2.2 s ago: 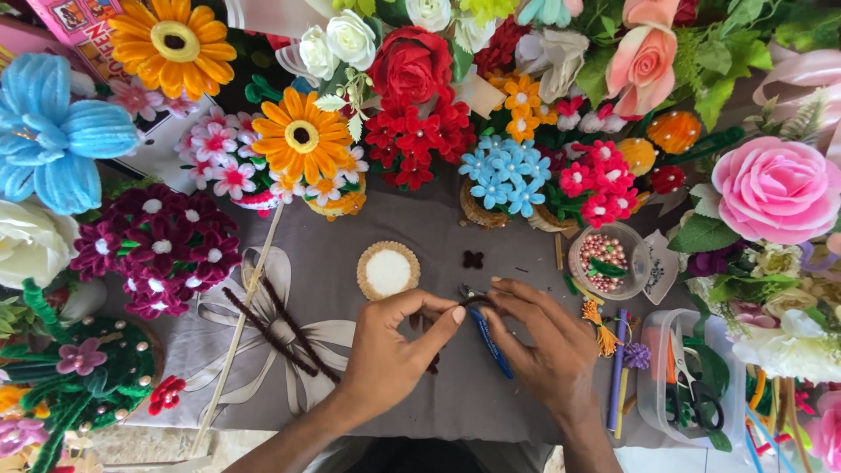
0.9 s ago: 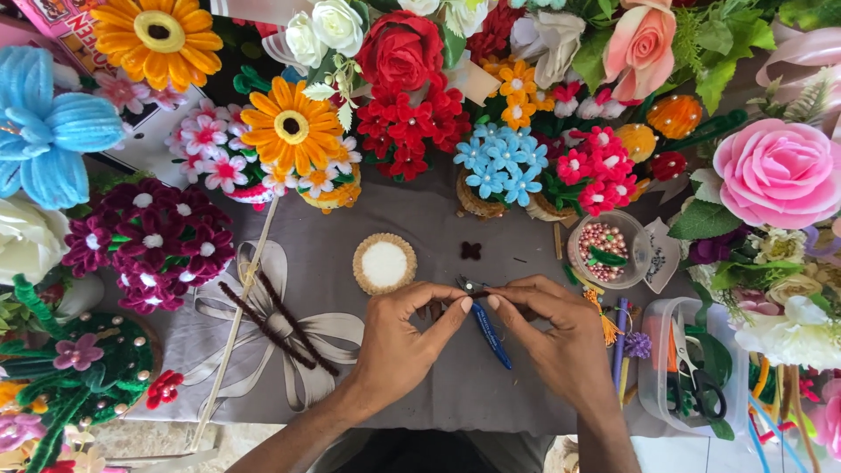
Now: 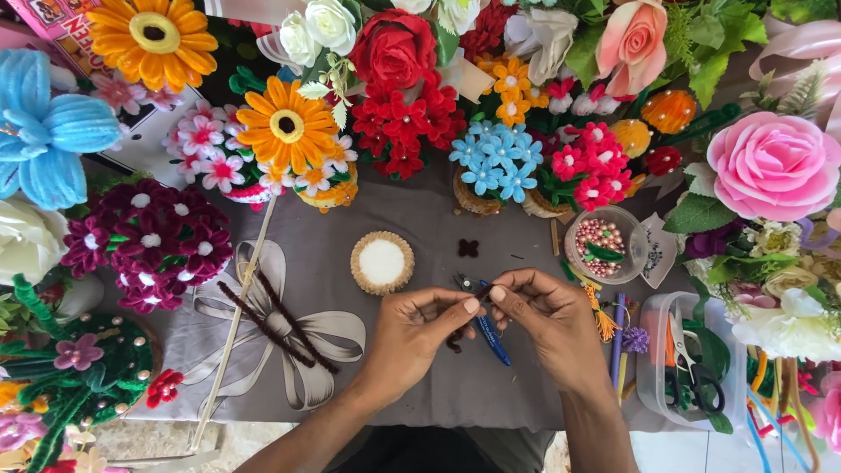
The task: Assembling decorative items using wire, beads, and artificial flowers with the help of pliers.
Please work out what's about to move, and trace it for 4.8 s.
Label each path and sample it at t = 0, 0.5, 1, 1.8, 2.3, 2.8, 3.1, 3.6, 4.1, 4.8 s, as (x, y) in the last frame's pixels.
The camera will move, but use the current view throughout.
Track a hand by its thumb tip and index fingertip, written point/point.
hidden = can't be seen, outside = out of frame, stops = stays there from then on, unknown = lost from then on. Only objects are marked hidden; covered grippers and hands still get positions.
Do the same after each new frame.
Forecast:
left hand: (474, 307)/(482, 301) (480, 305)/(488, 300) (484, 305)/(492, 298) (479, 303)/(486, 304) (483, 314)/(483, 330) (479, 314)/(490, 317) (480, 314)/(487, 317) (482, 314)/(489, 318) (480, 316)/(482, 327) (476, 317)/(480, 331)
right hand: (496, 293)/(489, 292) (498, 290)/(491, 289) (498, 293)/(493, 288) (498, 299)/(489, 294) (497, 324)/(491, 308) (500, 318)/(497, 295) (502, 319)/(497, 294) (498, 317)/(495, 295) (489, 330)/(487, 299) (488, 336)/(483, 312)

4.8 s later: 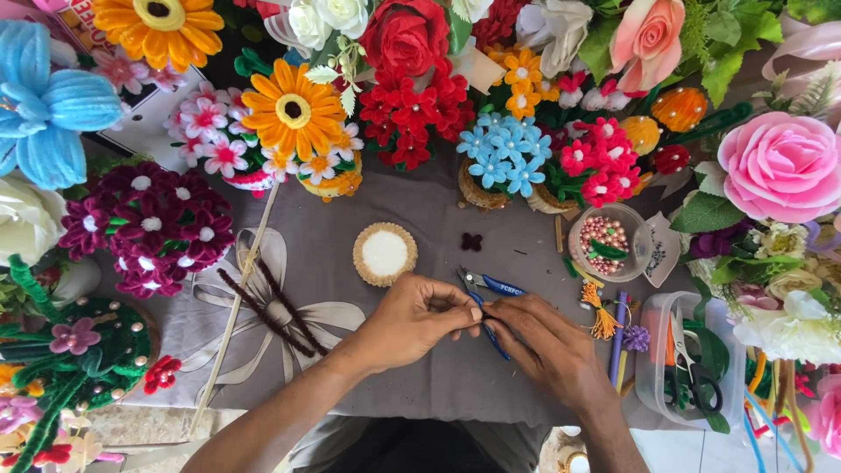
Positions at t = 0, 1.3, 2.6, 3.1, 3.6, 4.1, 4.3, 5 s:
blue-handled cutting pliers: (489, 298) (489, 298) (489, 298) (489, 298) (489, 298) (502, 313) (502, 315) (507, 317)
dark brown pipe cleaner: (478, 313) (475, 311) (474, 316) (469, 315) (435, 305) (438, 291) (444, 289) (452, 290)
left hand: (482, 313)/(485, 327) (475, 311)/(475, 325) (476, 321)/(479, 316) (474, 318)/(475, 325) (463, 302)/(462, 309) (456, 289)/(457, 295) (461, 287)/(462, 292) (468, 290)/(471, 293)
right hand: (493, 332)/(489, 307) (489, 328)/(486, 309) (491, 312)/(486, 328) (488, 311)/(491, 321) (478, 339)/(510, 281) (507, 341)/(508, 299) (510, 339)/(496, 305) (511, 333)/(499, 318)

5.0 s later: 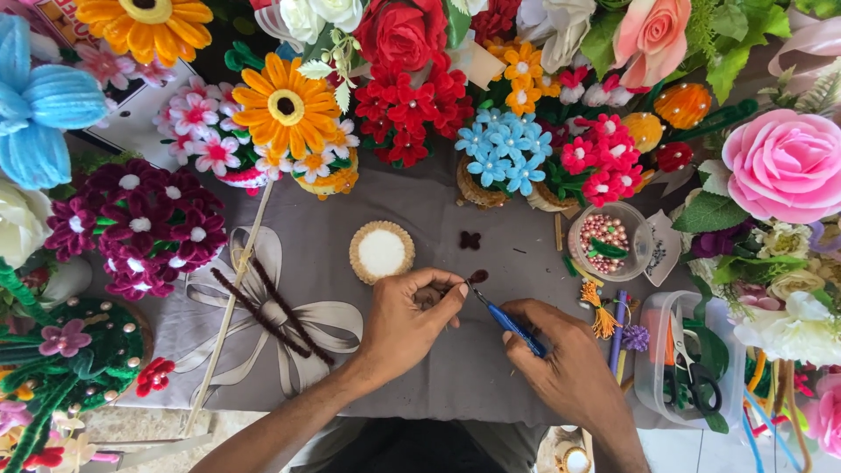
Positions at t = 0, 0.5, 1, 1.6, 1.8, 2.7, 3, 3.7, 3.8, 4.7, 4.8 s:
dark brown pipe cleaner: (449, 289) (452, 292) (458, 295) (446, 304) (447, 303) (470, 313) (475, 311) (479, 328) (472, 316) (470, 305) (479, 311)
left hand: (466, 289)/(469, 291) (470, 290)/(473, 294) (480, 294)/(482, 299) (470, 305)/(474, 302) (467, 305)/(470, 293) (477, 328)/(480, 298) (477, 326)/(477, 305) (485, 333)/(484, 351) (479, 316)/(480, 335) (475, 311)/(471, 329) (482, 316)/(479, 324)
right hand: (509, 332)/(498, 317) (512, 331)/(500, 319) (505, 328)/(518, 346) (502, 328)/(528, 301) (488, 334)/(515, 301) (492, 311)/(475, 316) (491, 310)/(481, 317) (503, 314)/(513, 304) (500, 305)/(499, 283) (542, 280)/(541, 269) (526, 293)/(508, 286)

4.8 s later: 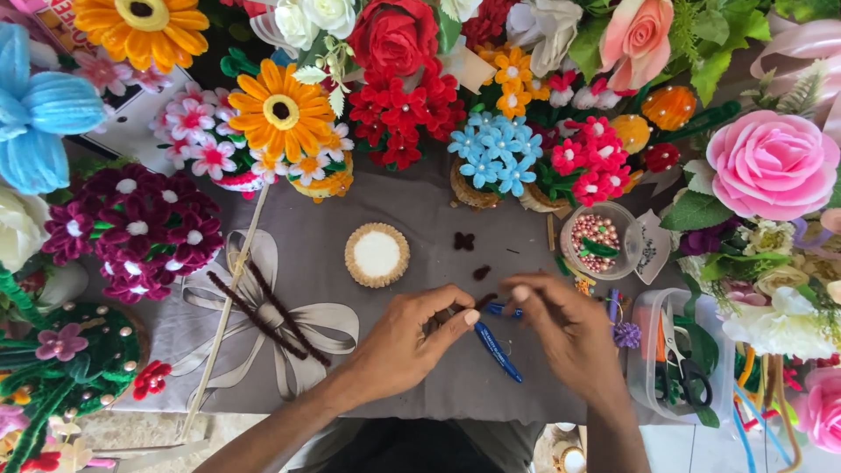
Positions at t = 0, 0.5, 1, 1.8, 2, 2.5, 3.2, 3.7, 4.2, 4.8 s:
dark brown pipe cleaner: (473, 310) (477, 316) (468, 315) (459, 324) (459, 310) (463, 303) (473, 303) (470, 297) (474, 297) (479, 293)
left hand: (477, 315)/(474, 323) (477, 322)/(477, 341) (468, 316)/(472, 334) (459, 323)/(465, 341) (458, 313)/(464, 329) (463, 309)/(463, 331) (474, 311)/(469, 329) (470, 302)/(469, 315) (469, 301)/(472, 306) (474, 296)/(481, 301)
right hand: (519, 292)/(502, 285) (495, 303)/(492, 315) (482, 316)/(473, 294) (484, 316)/(486, 299) (476, 315)/(475, 293) (507, 291)/(508, 281) (489, 306)/(489, 293) (492, 305)/(491, 289) (491, 306)/(485, 302) (495, 291)/(491, 290)

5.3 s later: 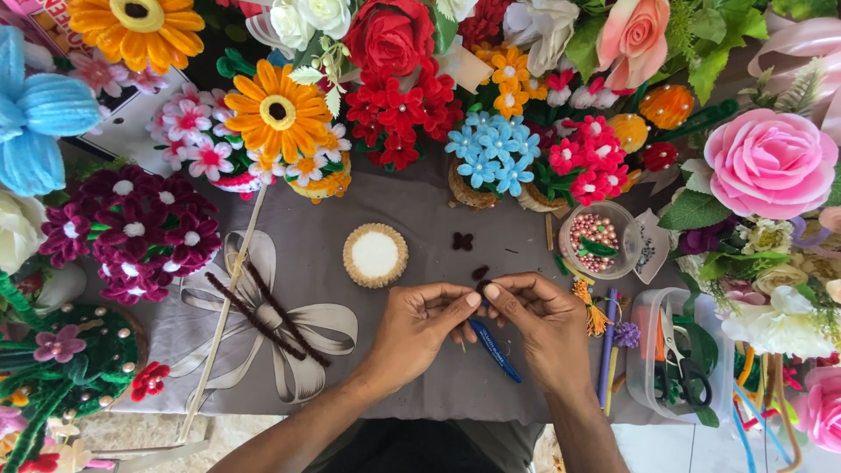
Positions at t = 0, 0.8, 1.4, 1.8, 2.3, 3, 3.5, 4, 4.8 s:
dark brown pipe cleaner: (478, 292) (481, 292) (480, 297) (473, 299) (479, 307) (479, 303) (466, 306) (461, 303) (466, 314)
left hand: (477, 300)/(488, 299) (484, 297)/(493, 299) (480, 303)/(489, 310) (474, 301)/(477, 312) (479, 309)/(479, 324) (478, 305)/(479, 313) (464, 309)/(465, 319) (459, 303)/(459, 316) (471, 317)/(468, 333)
right hand: (489, 289)/(487, 288) (492, 288)/(492, 282) (493, 296)/(485, 305) (500, 306)/(493, 288) (489, 320)/(484, 296) (487, 311)/(486, 289) (484, 320)/(485, 286) (485, 320)/(489, 292) (475, 331)/(476, 311)

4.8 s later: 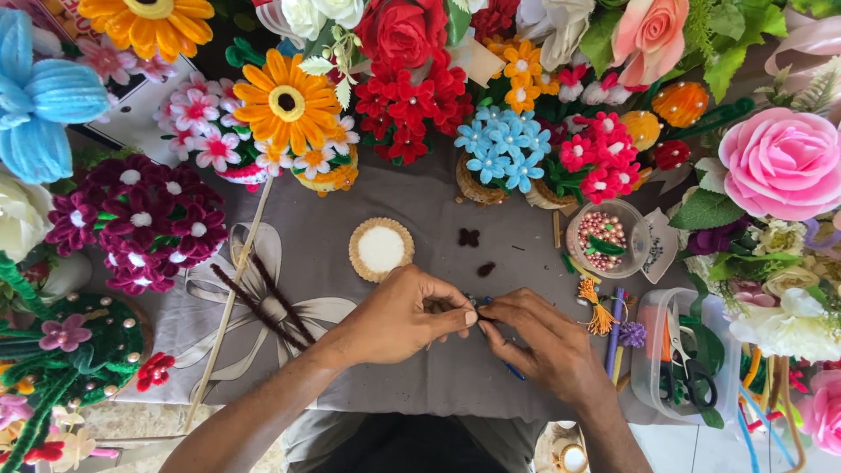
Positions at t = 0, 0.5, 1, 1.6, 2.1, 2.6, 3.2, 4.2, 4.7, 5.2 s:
dark brown pipe cleaner: (473, 313) (475, 312) (483, 304) (475, 307) (480, 309) (486, 304) (482, 300) (452, 294) (447, 283) (411, 355)
left hand: (478, 315)/(474, 332) (477, 312)/(482, 323) (466, 309)/(480, 292) (477, 305)/(477, 322) (482, 307)/(483, 322) (479, 314)/(484, 308) (480, 302)/(485, 311) (460, 298)/(462, 301) (450, 286)/(456, 291) (414, 361)/(416, 351)
right hand: (481, 330)/(483, 310) (487, 325)/(489, 314) (491, 303)/(490, 314) (488, 316)/(485, 297) (490, 312)/(493, 308) (494, 301)/(492, 321) (499, 295)/(488, 306) (492, 321)/(507, 286) (488, 349)/(511, 306) (492, 367)/(514, 305)

